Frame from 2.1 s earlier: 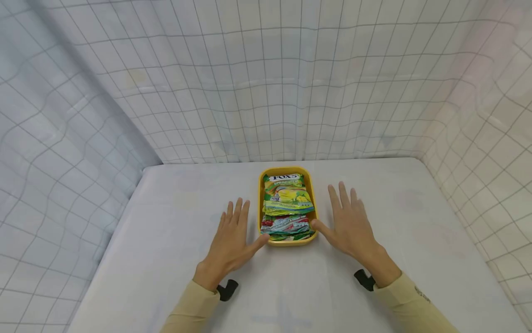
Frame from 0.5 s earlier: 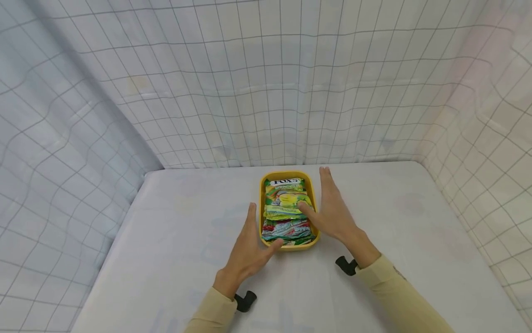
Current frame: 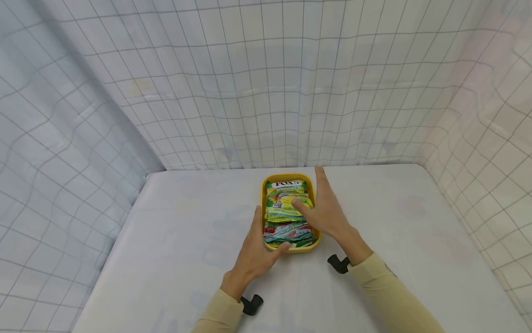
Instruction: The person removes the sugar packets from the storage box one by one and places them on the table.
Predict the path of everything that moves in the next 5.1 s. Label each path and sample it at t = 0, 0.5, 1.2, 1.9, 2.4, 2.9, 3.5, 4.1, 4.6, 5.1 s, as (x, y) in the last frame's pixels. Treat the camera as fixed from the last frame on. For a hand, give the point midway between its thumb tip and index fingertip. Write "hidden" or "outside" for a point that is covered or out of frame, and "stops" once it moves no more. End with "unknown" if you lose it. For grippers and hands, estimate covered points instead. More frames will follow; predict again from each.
green and yellow Fox's candy packet: (287, 199) (287, 199) (287, 199) (286, 199) (284, 200) (285, 200) (285, 197) (286, 195) (291, 192) (300, 189)
right hand: (296, 183) (293, 182) (289, 183) (284, 186) (285, 189) (287, 187) (286, 185) (285, 184) (292, 180) (301, 177)

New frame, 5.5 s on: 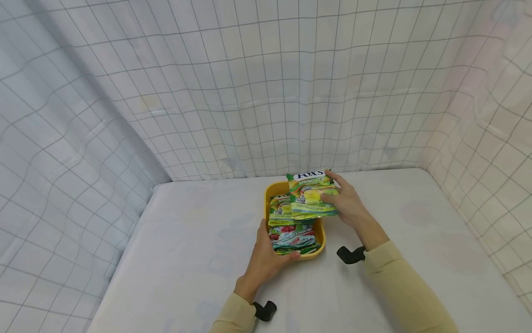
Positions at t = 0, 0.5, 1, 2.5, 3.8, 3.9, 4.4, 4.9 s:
green and yellow Fox's candy packet: (313, 194) (323, 191) (336, 190) (337, 203) (336, 207) stops
right hand: (315, 182) (328, 181) (341, 181) (341, 194) (342, 198) (341, 198) (345, 194) (340, 186)

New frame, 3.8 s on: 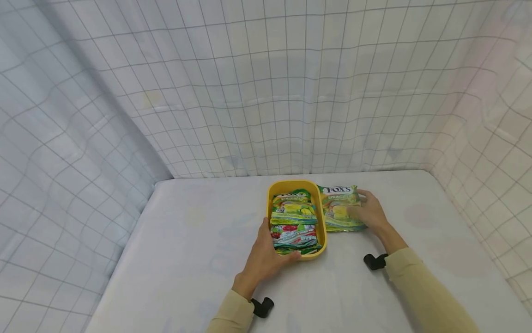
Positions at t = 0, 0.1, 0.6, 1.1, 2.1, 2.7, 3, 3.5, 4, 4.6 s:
right hand: (344, 199) (344, 199) (348, 195) (344, 186) (329, 179) (314, 178) (308, 180) (300, 184) (295, 188) (291, 193)

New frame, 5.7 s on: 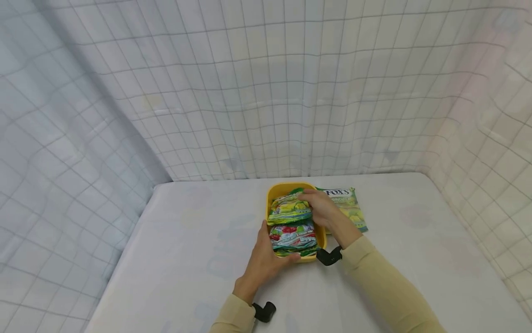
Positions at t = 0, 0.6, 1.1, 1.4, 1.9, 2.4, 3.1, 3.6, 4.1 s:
green and yellow Fox's candy packet: (290, 207) (289, 207) (288, 208) (290, 207) (292, 208) (296, 205) (309, 200) (325, 198) (343, 193)
right hand: (292, 192) (289, 195) (285, 197) (285, 200) (287, 201) (293, 198) (306, 195) (325, 194) (344, 190)

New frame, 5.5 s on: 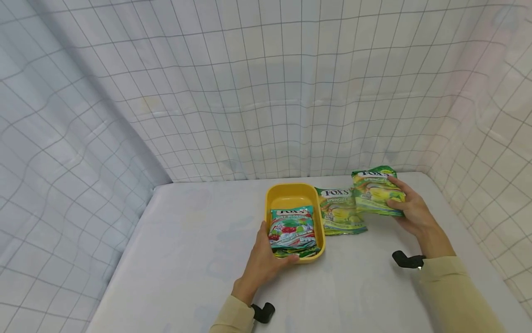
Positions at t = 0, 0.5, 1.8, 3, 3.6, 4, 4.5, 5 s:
green and yellow Fox's candy packet: (377, 191) (383, 195) (386, 205) (380, 207) stops
right hand: (376, 188) (382, 191) (381, 199) (377, 204) (379, 202) (375, 197) (369, 194) (365, 190)

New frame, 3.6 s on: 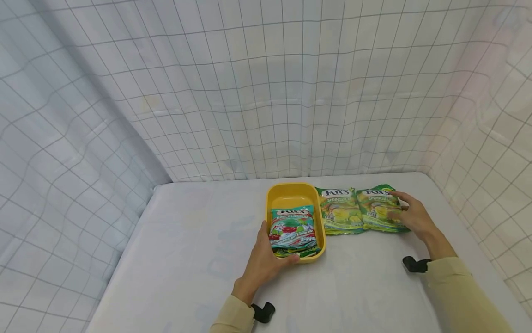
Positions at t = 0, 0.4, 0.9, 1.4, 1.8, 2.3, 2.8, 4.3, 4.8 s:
right hand: (379, 202) (376, 197) (370, 194) (366, 190) (360, 188) (350, 187) (340, 188) (299, 201) (298, 205)

